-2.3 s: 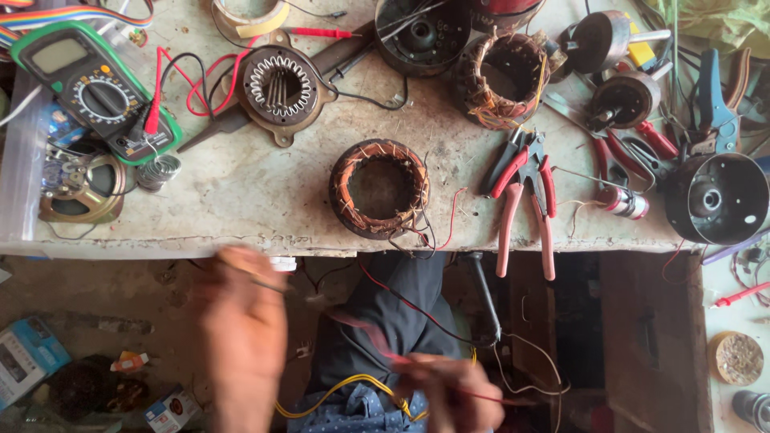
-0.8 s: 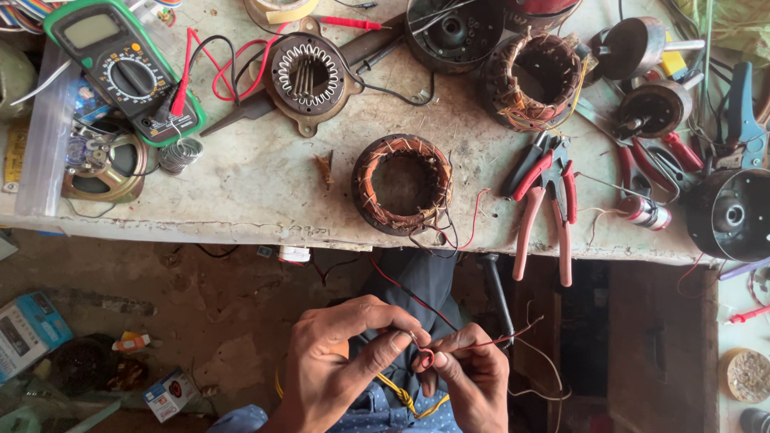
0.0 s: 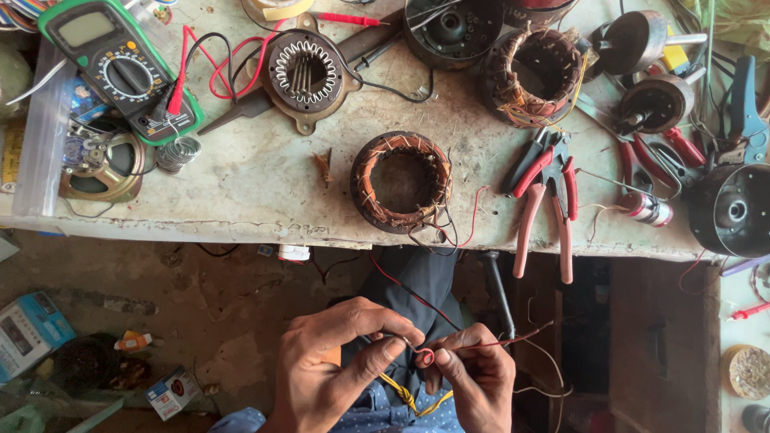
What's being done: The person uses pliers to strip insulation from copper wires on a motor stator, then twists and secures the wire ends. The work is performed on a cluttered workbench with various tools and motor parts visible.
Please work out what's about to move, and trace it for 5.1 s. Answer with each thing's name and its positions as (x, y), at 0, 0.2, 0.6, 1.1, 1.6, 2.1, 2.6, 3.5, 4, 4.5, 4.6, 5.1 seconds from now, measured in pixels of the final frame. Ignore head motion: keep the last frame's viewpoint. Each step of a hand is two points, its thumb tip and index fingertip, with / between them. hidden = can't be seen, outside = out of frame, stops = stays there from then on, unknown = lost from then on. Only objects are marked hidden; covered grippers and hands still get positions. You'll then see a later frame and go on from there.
short red wire piece: (436, 352) (437, 354) (439, 359) (435, 362) (432, 362) (417, 369) (554, 193) stops
small grey insulating sleeve: (403, 340) (403, 344) (407, 357) (404, 358) (402, 357) (358, 324) (367, 247) (364, 204) hidden hidden hidden hidden
left hand: (400, 340)/(406, 335) (400, 342)/(406, 335) (406, 352)/(405, 342) (401, 355)/(400, 344) (398, 355)/(393, 340) (348, 306)/(346, 301) (357, 253)/(361, 247) (366, 218)/(361, 201) (380, 206)/(372, 184) (390, 225)/(387, 206) (389, 231)/(394, 210) (396, 256)/(395, 250)
right hand: (440, 351)/(446, 351) (446, 354)/(449, 350) (452, 360)/(455, 355) (437, 361)/(436, 357) (435, 359)/(431, 353) (428, 372)/(427, 370) (540, 270)/(566, 237) (427, 318)/(421, 300) (423, 320)/(416, 308) stops

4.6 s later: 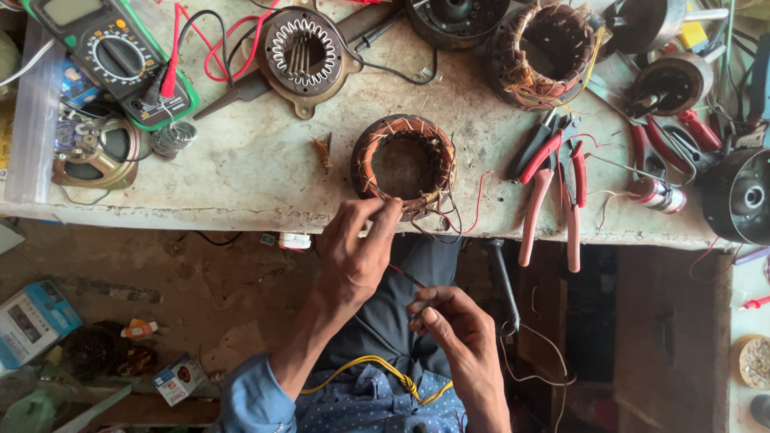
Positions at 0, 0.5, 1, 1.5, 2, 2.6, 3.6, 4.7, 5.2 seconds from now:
small grey insulating sleeve: hidden hidden hidden hidden hidden hidden hidden (408, 267) (426, 288)
left hand: (391, 219)/(396, 198) (398, 244)/(397, 238) (366, 219)/(351, 202) (412, 201)/(408, 199) (401, 193)/(407, 194) (408, 216)/(408, 191) (407, 219)/(402, 209) (410, 228)/(421, 234) (430, 240)/(438, 238)
right hand: (426, 310)/(419, 298) (430, 309)/(423, 297) (426, 310)/(420, 298) (430, 309)/(423, 297) (425, 309)/(417, 297) (426, 309)/(419, 297) (427, 306)/(419, 292) (415, 281)/(419, 268) (441, 300)/(438, 273)

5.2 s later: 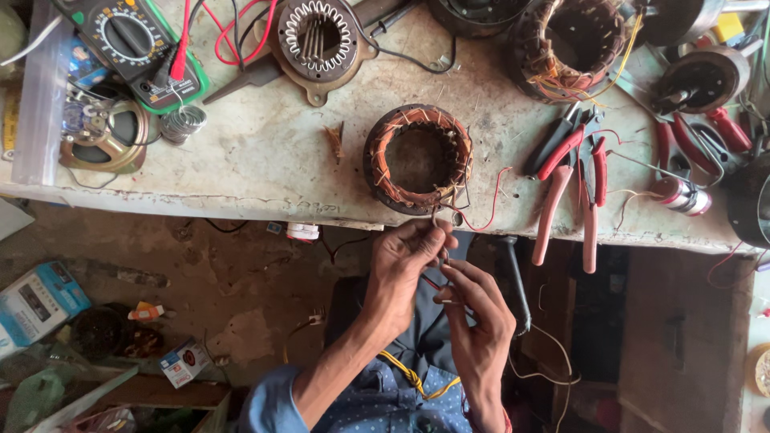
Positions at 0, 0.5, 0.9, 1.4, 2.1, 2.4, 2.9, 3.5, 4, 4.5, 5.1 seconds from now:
small grey insulating sleeve: (433, 283) (442, 246) hidden hidden hidden hidden hidden hidden hidden hidden hidden
left hand: (439, 235)/(447, 233) (437, 245)/(439, 236) (428, 248)/(428, 232) (424, 250)/(426, 237) (418, 246)/(426, 246) (426, 250)/(432, 249) (401, 222)/(401, 212) (420, 202)/(419, 192) (417, 202)/(420, 190) (403, 198)/(414, 184) (369, 204)/(385, 168)
right hand: (448, 295)/(446, 269) (453, 249)/(452, 232) (427, 225)/(427, 215) (429, 223)/(433, 212) (420, 236)/(429, 218) (429, 236)/(435, 223) (430, 237)/(438, 224) (425, 237)/(435, 224) (425, 233)/(432, 223) (422, 239)/(429, 225) (397, 300)/(402, 288)

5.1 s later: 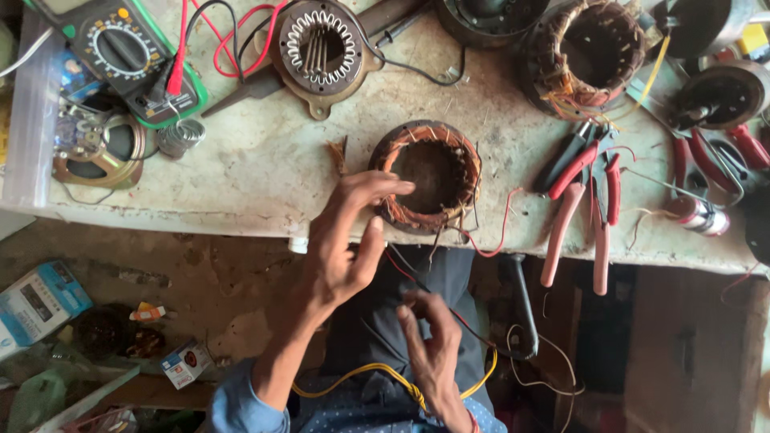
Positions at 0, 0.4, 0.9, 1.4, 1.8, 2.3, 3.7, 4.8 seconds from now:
left hand: (372, 218)/(390, 183) (369, 202)/(370, 162) (382, 230)/(374, 173) (376, 224)/(373, 172) (377, 227)/(375, 170) (381, 225)/(375, 168) (419, 222)/(387, 140) (403, 220)/(383, 143)
right hand: (400, 309)/(405, 298) (369, 313)/(373, 304) (372, 310)/(376, 304) (373, 307)/(376, 301) (373, 304)/(377, 298) (375, 303)/(378, 297) (386, 289)/(387, 283) (386, 294)/(386, 288)

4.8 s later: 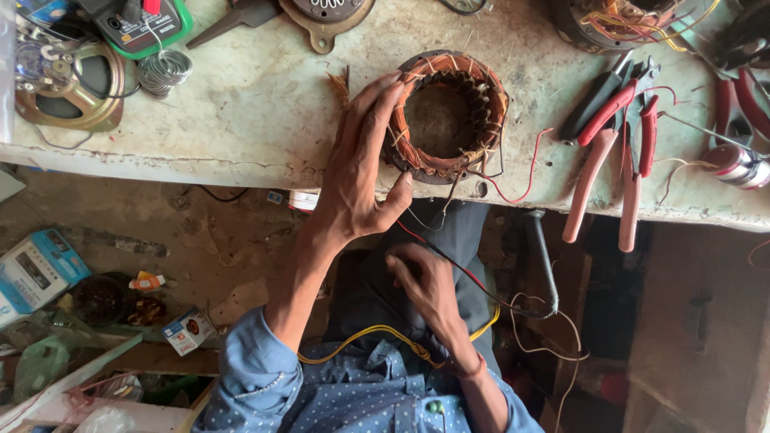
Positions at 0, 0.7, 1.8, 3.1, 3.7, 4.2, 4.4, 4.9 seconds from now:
red-handled wire cutters: (627, 107) (627, 107) (627, 107) (627, 107) (627, 107) (608, 98) (613, 109) (569, 269)
short red wire piece: (627, 142) (627, 142) (627, 142) (627, 142) (627, 142) (603, 170) (590, 184) (552, 229)
dark stator lead wire: (448, 202) (466, 185) (453, 189) (452, 179) (448, 185) (442, 188) (443, 192) (434, 187)
left hand: (413, 175)/(391, 89) (416, 173)/(392, 87) (451, 174)/(438, 154) (451, 186)/(439, 194) (444, 191)/(434, 188) (444, 199)/(433, 196) (439, 202)/(429, 193) (426, 197)/(421, 188)
right hand: (390, 259)/(390, 254) (464, 192)/(471, 191) (447, 209)/(455, 189) (445, 215)/(446, 216) (511, 233)/(523, 213) (555, 133)/(636, 108) (576, 140)/(658, 100) (601, 313)/(546, 237)

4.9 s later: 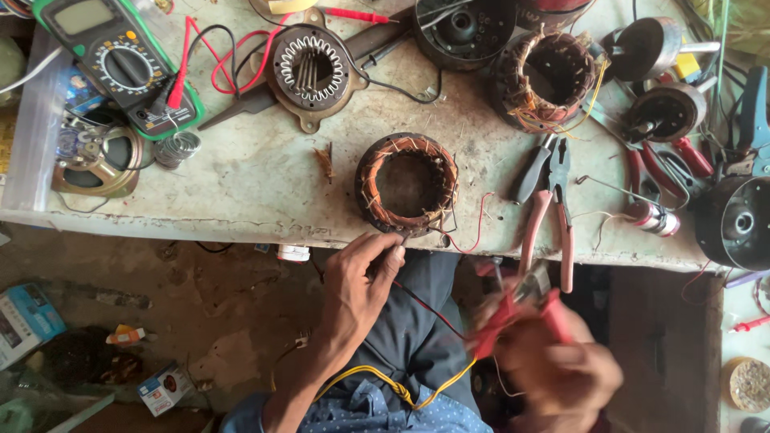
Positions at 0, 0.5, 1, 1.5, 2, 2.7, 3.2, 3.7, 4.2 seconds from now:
red-handled wire cutters: (523, 308) (436, 399) (394, 429) (422, 326) (432, 338) (442, 297) (419, 277) (421, 272) (424, 269)
short red wire piece: (493, 274) (392, 316) (392, 316) (392, 316) (392, 316) (392, 316) (392, 316) (392, 316) hidden
left hand: (402, 247)/(398, 238) (398, 248)/(394, 236) (398, 246)/(394, 237) (399, 247)/(406, 250) (399, 249)/(398, 253) (391, 254)/(385, 254) stops
right hand: (560, 348)/(510, 280) (430, 418)/(437, 332) outside/(427, 422) (431, 357)/(417, 303) (438, 380)/(430, 311) (440, 320)/(433, 275) (405, 293)/(407, 254) (407, 289)/(404, 262) (415, 286)/(406, 269)

